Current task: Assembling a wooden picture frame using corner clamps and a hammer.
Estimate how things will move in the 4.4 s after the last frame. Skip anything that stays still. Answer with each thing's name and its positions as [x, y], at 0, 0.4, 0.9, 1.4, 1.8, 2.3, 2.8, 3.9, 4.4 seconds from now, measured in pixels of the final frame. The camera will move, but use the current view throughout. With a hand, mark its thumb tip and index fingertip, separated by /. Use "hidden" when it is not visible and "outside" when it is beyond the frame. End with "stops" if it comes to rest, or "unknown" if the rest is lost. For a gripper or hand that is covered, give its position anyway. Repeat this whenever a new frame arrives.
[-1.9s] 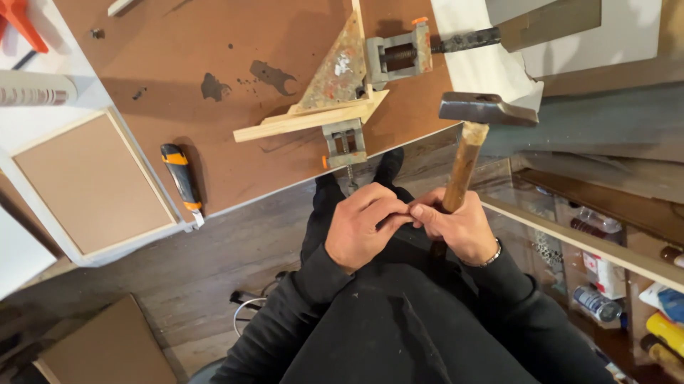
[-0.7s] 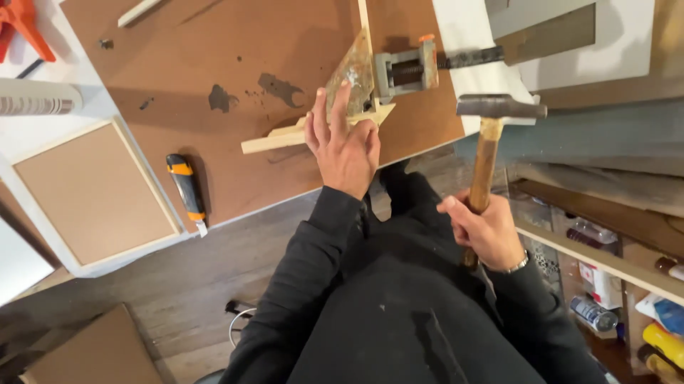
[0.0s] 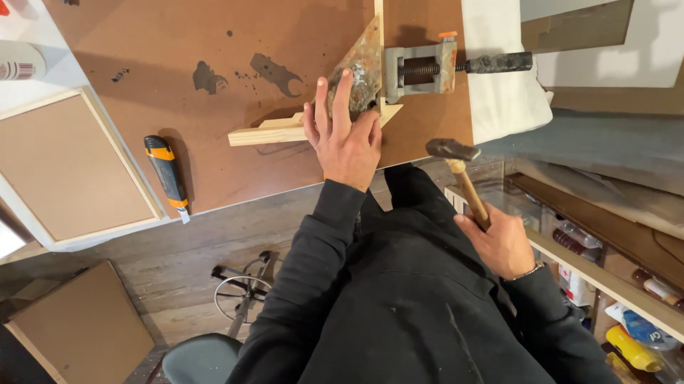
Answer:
wooden-handled hammer: [466, 186] [452, 196] [443, 167] [422, 155] [415, 155] [442, 159] [429, 198] [482, 206] [416, 196]
left hand: [372, 120]/[372, 125] [373, 117]/[373, 124] [375, 118]/[373, 121] [373, 123]/[372, 123] [373, 119]/[369, 123] [372, 126]/[368, 121] [303, 163]/[291, 149] [343, 128]/[324, 67] [354, 125]/[335, 70]
right hand: [459, 217]/[471, 214] [453, 227]/[468, 225] [449, 208]/[460, 197] [430, 193]/[440, 179] [425, 193]/[435, 181] [441, 197]/[449, 180] [431, 233]/[437, 219] [452, 261]/[457, 249] [427, 253]/[442, 224]

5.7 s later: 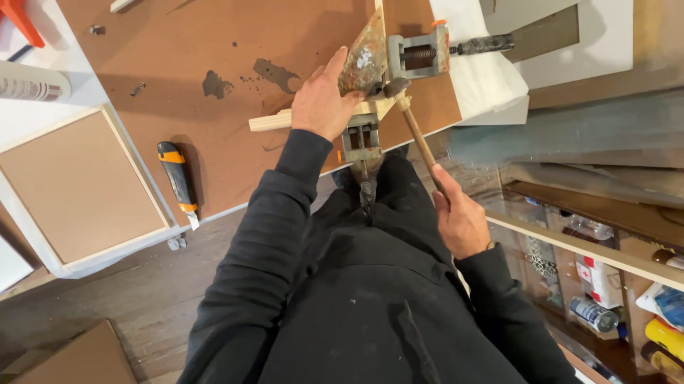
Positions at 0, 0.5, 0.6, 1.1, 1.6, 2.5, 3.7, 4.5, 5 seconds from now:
wooden-handled hammer: [418, 137] [419, 141] [434, 133] [308, 137] [147, 159] [189, 182] stops
metal corner clamp: [392, 83] [392, 83] [392, 83] [392, 83] [392, 83] [401, 92] [388, 129] [388, 130] [386, 116]
paint-stained triangular wood block: [362, 62] [362, 62] [362, 62] [362, 62] [362, 62] [376, 72] [376, 99] [377, 98] [376, 85]
L-shaped wooden frame piece: [383, 38] [383, 38] [383, 38] [383, 38] [383, 38] [403, 38] [415, 95] [420, 96] [427, 84]
straight wooden strip: [283, 121] [283, 121] [283, 121] [283, 121] [283, 121] [330, 119] [318, 116] [320, 116] [317, 101]
left hand: [361, 95]/[342, 46] [363, 97]/[344, 47] [359, 95]/[340, 44] [336, 157]/[312, 122] [161, 174]/[129, 157] [380, 181]/[370, 179] [350, 214]/[347, 210] [314, 214]/[328, 213] [323, 213]/[317, 210]
right hand: [433, 196]/[439, 168] [432, 199]/[438, 173] [443, 199]/[452, 173] [383, 225]/[375, 198] [386, 216]/[380, 208] [501, 54]/[500, 33] [471, 136]/[485, 134] [497, 135]/[494, 129] [494, 125]/[491, 123]

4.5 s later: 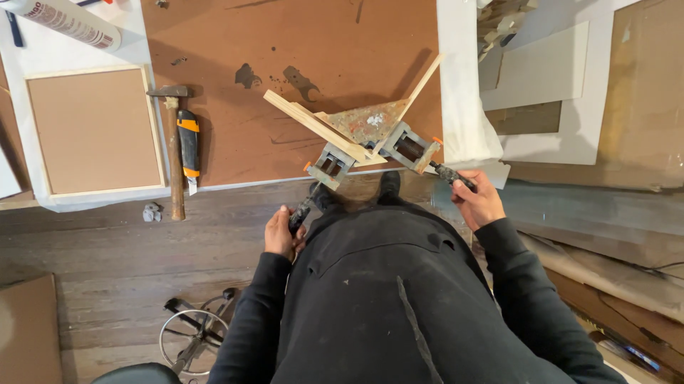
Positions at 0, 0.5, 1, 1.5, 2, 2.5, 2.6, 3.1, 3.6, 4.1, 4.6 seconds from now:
metal corner clamp: [371, 153] [372, 139] [370, 135] [367, 130] [364, 128] [365, 123] [367, 123] [376, 127] stops
paint-stained triangular wood block: [368, 122] [369, 110] [366, 107] [364, 106] [363, 101] [354, 72] [354, 67] [370, 70] stops
L-shaped wooden frame piece: [397, 122] [401, 110] [396, 105] [379, 96] [379, 96] [379, 96] [379, 96] [379, 96] [450, 47] [421, 95] [454, 130]
straight wooden strip: [315, 125] [318, 110] stops
left hand: [283, 208]/[297, 212] [291, 208]/[286, 205] [269, 194]/[284, 223] [353, 154]/[314, 123] [347, 150]/[319, 126] [347, 152]/[319, 130] [348, 151]/[319, 129] [347, 154]/[310, 125] [367, 171]/[361, 144] [349, 199]/[345, 187] [352, 227]/[355, 205]
right hand: [460, 181]/[460, 177] [461, 172]/[459, 170] [454, 172]/[460, 164] [385, 143]/[409, 104] [378, 138]/[393, 84] [369, 99]/[368, 36] [372, 91]/[377, 33] [418, 85]/[406, 81] [388, 136]/[380, 132] [430, 109]/[412, 106] [612, 151]/[459, 128]

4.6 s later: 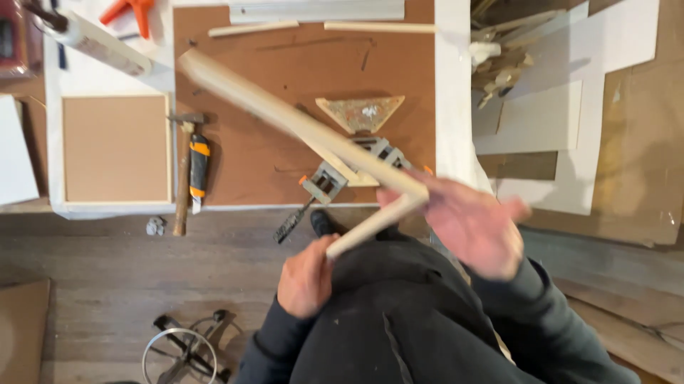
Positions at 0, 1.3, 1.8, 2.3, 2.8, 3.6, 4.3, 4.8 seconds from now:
L-shaped wooden frame piece: [385, 179] [432, 180] [419, 175] [425, 165] [420, 164] [410, 170] [409, 172] [368, 131]
left hand: [329, 259]/[333, 238] [340, 284]/[344, 257] [339, 278]/[348, 260] [337, 259]/[337, 234] [334, 251]/[333, 228] [331, 250]/[334, 227] [331, 250]/[332, 228] [327, 242]/[320, 206]
right hand: [530, 209]/[410, 177] [507, 259]/[435, 176] [448, 321]/[397, 249] [462, 173]/[451, 168] [470, 179]/[448, 211] [441, 173]/[427, 175] [447, 162]/[427, 183] [345, 206]/[339, 196]

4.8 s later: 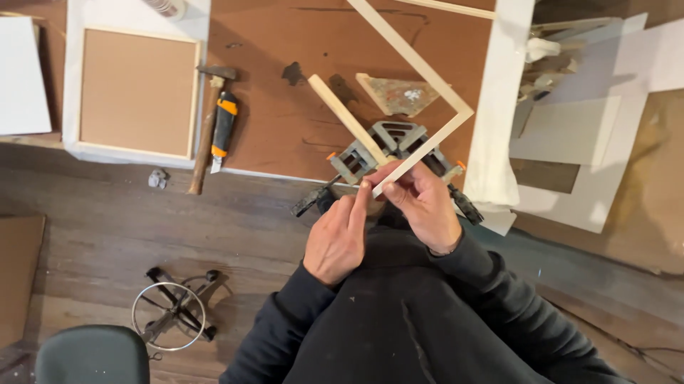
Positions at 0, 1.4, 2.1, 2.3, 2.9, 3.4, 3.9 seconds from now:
L-shaped wooden frame piece: [451, 107] [123, 91] [137, 85] [137, 90] [159, 96] stops
left hand: [360, 219]/[362, 180] [133, 140]/[124, 138] [143, 132]/[132, 129] [137, 136]/[122, 133] [266, 165]/[265, 155] [358, 133]/[378, 118] [354, 154]/[371, 138]
right hand: [386, 184]/[380, 173] [326, 209]/[327, 204] [346, 213]/[367, 223] [372, 200]/[371, 192] [457, 57]/[465, 78] [427, 143]/[444, 112] [415, 158]/[435, 117]

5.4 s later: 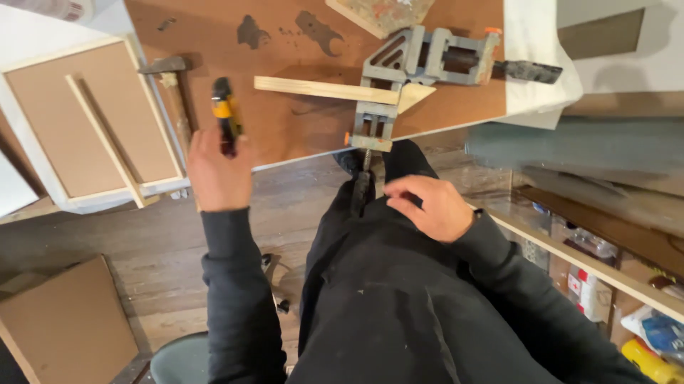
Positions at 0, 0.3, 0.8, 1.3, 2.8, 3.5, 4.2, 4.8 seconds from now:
black and orange utility knife: [226, 117] [429, 159] [491, 127] [453, 126] [457, 122] [484, 124] [318, 120] [224, 90]
left hand: [239, 137]/[227, 138] [408, 174]/[415, 154] [370, 111]/[388, 82] [373, 112]/[389, 85] [376, 105]/[389, 84] [410, 134]/[399, 103] [169, 176]/[186, 189] [244, 193]/[264, 192]
right hand: [393, 203]/[390, 189] [425, 160]/[404, 144] [466, 131]/[472, 104] [430, 109]/[445, 101] [435, 108]/[447, 104] [458, 126]/[454, 114] [320, 160]/[327, 142] [305, 109]/[302, 109]

